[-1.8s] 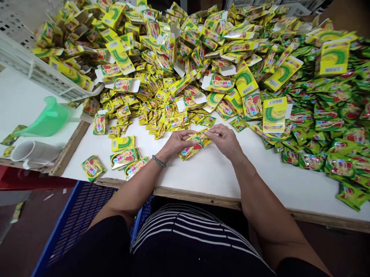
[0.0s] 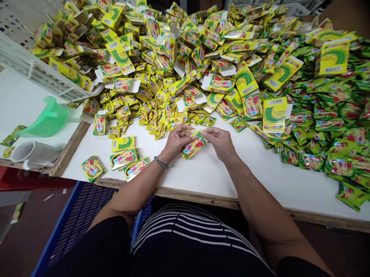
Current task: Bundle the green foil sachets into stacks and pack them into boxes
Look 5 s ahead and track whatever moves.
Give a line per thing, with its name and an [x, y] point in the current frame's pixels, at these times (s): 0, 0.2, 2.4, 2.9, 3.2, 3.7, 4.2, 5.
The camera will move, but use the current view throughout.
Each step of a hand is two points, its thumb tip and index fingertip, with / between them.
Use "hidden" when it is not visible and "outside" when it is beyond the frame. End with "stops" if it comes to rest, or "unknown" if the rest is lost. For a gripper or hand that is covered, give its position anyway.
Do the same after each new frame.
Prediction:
yellow-green printed box: [194, 146] [192, 147] [127, 164] stops
yellow-green printed box: [275, 115] [275, 115] [275, 115] [275, 115] [275, 115] [212, 120] [198, 131] [201, 145]
green foil sachet: [239, 124] [239, 124] [214, 130] [204, 135] hidden hidden hidden [218, 136]
yellow foil sachet: hidden hidden [197, 126] [206, 143] [215, 139] stops
left hand: [199, 138]/[192, 130] [198, 138]/[193, 130] [199, 132]/[194, 128] [209, 140]/[203, 136] [208, 131]/[199, 127] [201, 119]/[198, 122] [195, 138]/[193, 130] [210, 142]/[206, 139]
right hand: [198, 133]/[199, 136] [200, 135]/[198, 136] [209, 131]/[215, 124] [204, 136]/[206, 127] unknown

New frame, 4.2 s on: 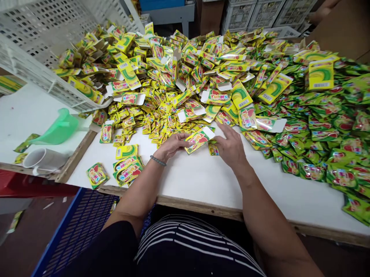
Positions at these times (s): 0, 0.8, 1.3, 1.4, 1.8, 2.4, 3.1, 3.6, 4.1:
yellow-green printed box: [198, 140] [201, 154] [200, 154] [200, 154] [200, 154] [198, 147] [201, 151] [196, 149] [166, 167]
green foil sachet: hidden [217, 145] [210, 146] [210, 145] [209, 146] hidden hidden hidden hidden
left hand: [195, 147]/[194, 140] [210, 151]/[207, 148] [211, 151]/[207, 145] [210, 150]/[207, 144] [210, 150]/[206, 144] [204, 137]/[197, 130] [206, 143]/[198, 135] [200, 137]/[195, 133] [181, 164]/[182, 154]
right hand: [219, 139]/[213, 141] [213, 143]/[213, 141] [212, 139]/[213, 138] [211, 140]/[214, 137] [210, 141]/[211, 140] [206, 140]/[205, 138] [206, 141]/[205, 138] [202, 144]/[197, 139] [221, 138]/[222, 137]

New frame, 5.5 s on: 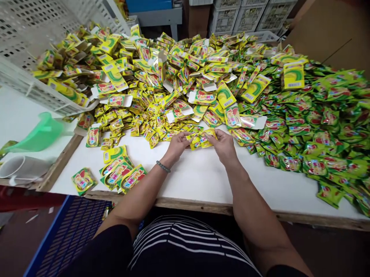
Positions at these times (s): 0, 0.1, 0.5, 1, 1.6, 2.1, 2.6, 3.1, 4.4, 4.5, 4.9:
yellow-green printed box: [232, 116] [232, 116] [232, 116] [232, 116] [232, 116] [232, 116] [232, 116] [192, 142] [197, 153] stops
yellow foil sachet: [207, 139] [208, 138] [188, 147] [188, 147] hidden hidden hidden hidden hidden hidden hidden
yellow foil sachet: [195, 141] [194, 140] [186, 139] [184, 138] [190, 150] [198, 156] hidden hidden hidden hidden hidden
green foil sachet: [196, 131] [196, 131] [196, 131] [195, 130] [196, 146] [198, 145] hidden hidden [213, 143] [213, 144] [211, 141]
left hand: [199, 139]/[194, 137] [197, 139]/[191, 137] [185, 137]/[184, 131] [185, 141]/[183, 136] [193, 144]/[191, 140] [199, 154]/[197, 139] [200, 142]/[194, 143] [195, 141]/[191, 140] [204, 151]/[200, 149] stops
right hand: [205, 135]/[206, 135] [207, 133]/[208, 134] [207, 136]/[206, 134] [201, 133]/[197, 129] [202, 141]/[200, 139] [196, 146]/[196, 145] unknown

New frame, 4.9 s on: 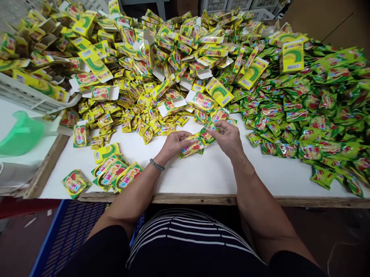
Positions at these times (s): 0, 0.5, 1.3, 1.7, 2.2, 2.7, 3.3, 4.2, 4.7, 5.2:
yellow-green printed box: [191, 146] [190, 144] [191, 144] [191, 144] [192, 147] [190, 146] [184, 132] [190, 144] [185, 144] [191, 144]
left hand: [200, 142]/[195, 140] [194, 136]/[190, 137] [195, 136]/[191, 137] [196, 136]/[191, 137] [201, 144]/[196, 140] [198, 145]/[194, 138] [188, 129]/[181, 120] [195, 140]/[187, 130] [190, 134]/[185, 128] unknown
right hand: [206, 129]/[212, 127] [206, 127]/[213, 126] [205, 129]/[207, 125] [206, 133]/[204, 131] [201, 134]/[201, 127] [198, 134]/[199, 125] [194, 133]/[195, 127] [194, 134]/[193, 133] [193, 136]/[187, 132] [198, 136]/[195, 127]

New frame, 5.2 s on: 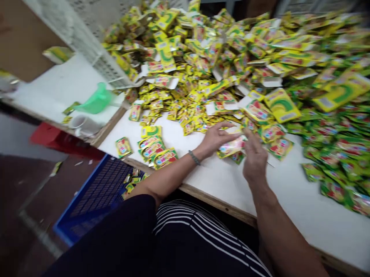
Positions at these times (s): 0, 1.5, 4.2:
yellow-green printed box: [231, 145] [169, 164] hidden
green foil sachet: [238, 157] [238, 157] [232, 126]
right hand: [245, 140]/[242, 130] [180, 167]/[177, 145] [233, 124]/[237, 126]

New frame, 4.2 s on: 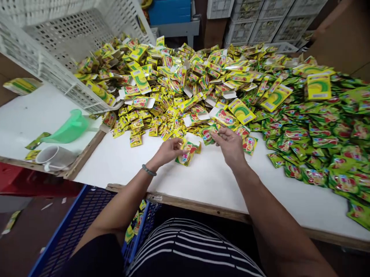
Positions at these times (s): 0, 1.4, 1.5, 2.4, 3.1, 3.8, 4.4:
green foil sachet: [209, 135] [199, 145] [199, 146] hidden hidden hidden hidden
left hand: [190, 151]/[183, 146] [192, 148]/[191, 147] [192, 148]/[191, 147] [189, 147]/[184, 148] [193, 148]/[191, 147] [193, 149]/[191, 144] [190, 142]/[187, 135]
right hand: [209, 134]/[213, 135] [202, 139]/[205, 142] [201, 140]/[204, 142] [200, 146]/[205, 146] [195, 144]/[199, 149] [197, 143]/[196, 148] [193, 145]/[191, 142]

